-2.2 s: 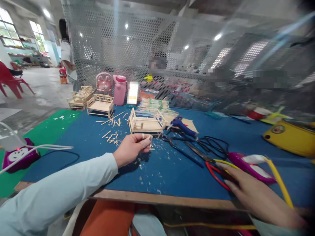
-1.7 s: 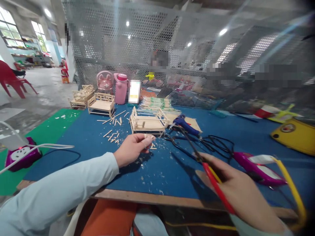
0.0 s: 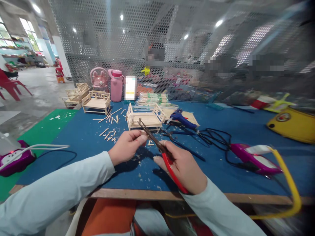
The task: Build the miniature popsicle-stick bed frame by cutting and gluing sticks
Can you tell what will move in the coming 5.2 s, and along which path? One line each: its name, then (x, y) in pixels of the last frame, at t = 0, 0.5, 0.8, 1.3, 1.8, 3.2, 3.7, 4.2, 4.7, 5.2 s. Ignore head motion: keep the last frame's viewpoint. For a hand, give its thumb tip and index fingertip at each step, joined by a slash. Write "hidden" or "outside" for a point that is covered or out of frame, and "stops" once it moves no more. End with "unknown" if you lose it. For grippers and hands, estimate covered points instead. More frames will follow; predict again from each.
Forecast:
red and yellow handled scissors: (163, 151) (195, 163) (213, 158) (222, 158) stops
short wooden stick piece: (146, 134) (148, 137) (146, 137) (142, 127) (127, 120) hidden hidden hidden hidden hidden
left hand: (151, 137)/(145, 145) (152, 137)/(151, 144) (151, 142)/(152, 134) (145, 129)/(139, 117) (126, 122)/(122, 104) (135, 120)/(143, 103) (136, 120)/(142, 100) (136, 120)/(143, 98) (136, 120)/(142, 98) (128, 118)/(135, 98)
right hand: (155, 156)/(156, 149) (191, 167)/(195, 159) (222, 163)/(218, 161) (142, 126)/(142, 129) (139, 118)/(141, 121) (153, 111)/(151, 107) (138, 116)/(139, 102) (139, 116)/(142, 108) (138, 118)/(139, 109) (138, 118)/(138, 109)

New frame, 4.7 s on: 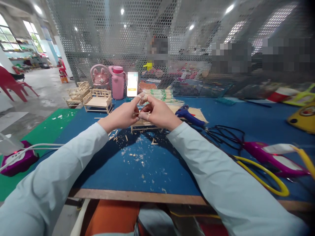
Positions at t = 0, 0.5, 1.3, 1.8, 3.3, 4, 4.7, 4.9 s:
miniature stick bed frame: (147, 123) (146, 121) (147, 122) (147, 122) (149, 117) (151, 116) (147, 119) (147, 119)
left hand: (138, 118)/(144, 95) (130, 117)/(137, 95) (137, 121)/(138, 111) (140, 120)/(136, 116) (140, 119)/(135, 120) stops
right hand: (141, 116)/(141, 107) (141, 116)/(140, 107) (141, 116)/(138, 108) (140, 117)/(139, 108) (156, 129)/(151, 116) (150, 137)/(146, 139) unknown

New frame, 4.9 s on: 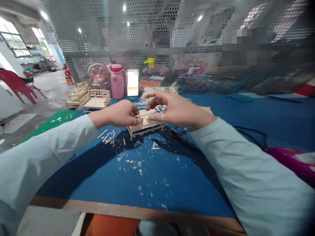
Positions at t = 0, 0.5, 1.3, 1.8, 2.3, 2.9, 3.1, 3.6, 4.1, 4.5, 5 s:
miniature stick bed frame: (147, 121) (146, 125) (144, 127) (141, 125) (140, 124) (143, 122) (141, 122) stops
left hand: (136, 123)/(134, 122) (134, 124)/(131, 125) (136, 122)/(132, 123) (137, 128)/(127, 105) (136, 130)/(130, 127) (136, 129)/(134, 135) (136, 128)/(136, 132) (134, 124)/(128, 121) (134, 123)/(129, 121) (136, 121)/(134, 115) (139, 129)/(136, 139)
right hand: (150, 115)/(142, 99) (139, 121)/(132, 108) (139, 121)/(132, 108) (137, 120)/(131, 105) (135, 119)/(130, 107) (136, 116)/(130, 106) (135, 117)/(130, 105) (134, 117)/(130, 105) (134, 117)/(131, 106) stops

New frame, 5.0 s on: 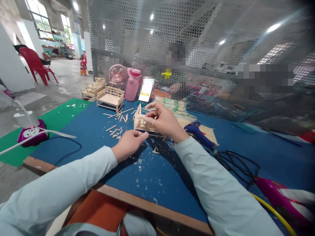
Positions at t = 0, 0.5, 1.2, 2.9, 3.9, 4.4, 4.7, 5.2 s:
miniature stick bed frame: (149, 125) (151, 124) (152, 124) (151, 126) (153, 124) (154, 122) (155, 122) (152, 123)
blue hot glue gun: (199, 135) (199, 135) (199, 135) (199, 135) (199, 135) (201, 127) (203, 123) (170, 127)
left hand: (147, 131)/(142, 139) (143, 123)/(146, 125) (142, 123)/(143, 114) (141, 122)/(142, 121) (146, 126)/(147, 120) (129, 118)/(132, 120) (135, 128)/(135, 126) (135, 128)/(135, 127)
right hand: (146, 119)/(146, 110) (146, 118)/(145, 109) (145, 118)/(146, 109) (150, 121)/(147, 118) (148, 122)/(146, 125) unknown

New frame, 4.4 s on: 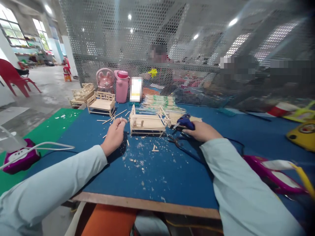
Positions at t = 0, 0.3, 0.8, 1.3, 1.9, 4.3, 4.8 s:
miniature stick bed frame: (149, 123) (149, 122) (147, 124) (147, 124) (148, 123) (150, 126) (154, 126)
blue hot glue gun: (192, 120) (192, 116) (163, 125) (160, 126) (165, 124) (184, 122) (190, 117)
left hand: (124, 122)/(127, 123) (131, 131)/(131, 128) (131, 131)/(131, 129) (131, 132)/(131, 130) (136, 129)/(130, 136) (142, 131)/(136, 139) (141, 134)/(137, 139)

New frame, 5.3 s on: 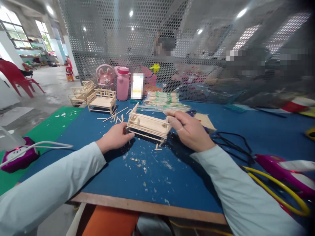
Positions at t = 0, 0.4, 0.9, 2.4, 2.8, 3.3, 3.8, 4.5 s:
left hand: (135, 135)/(132, 134) (125, 127)/(133, 124) (143, 132)/(139, 123) (136, 134)/(138, 115) (138, 134)/(138, 116) (139, 132)/(141, 113) (141, 126)/(144, 107) (139, 130)/(139, 114)
right hand: (170, 118)/(164, 115) (173, 118)/(170, 123) (174, 122)/(169, 120) (146, 127)/(150, 130) (147, 124)/(149, 115) (147, 122)/(144, 112) (145, 122)/(140, 113) (150, 123)/(143, 121)

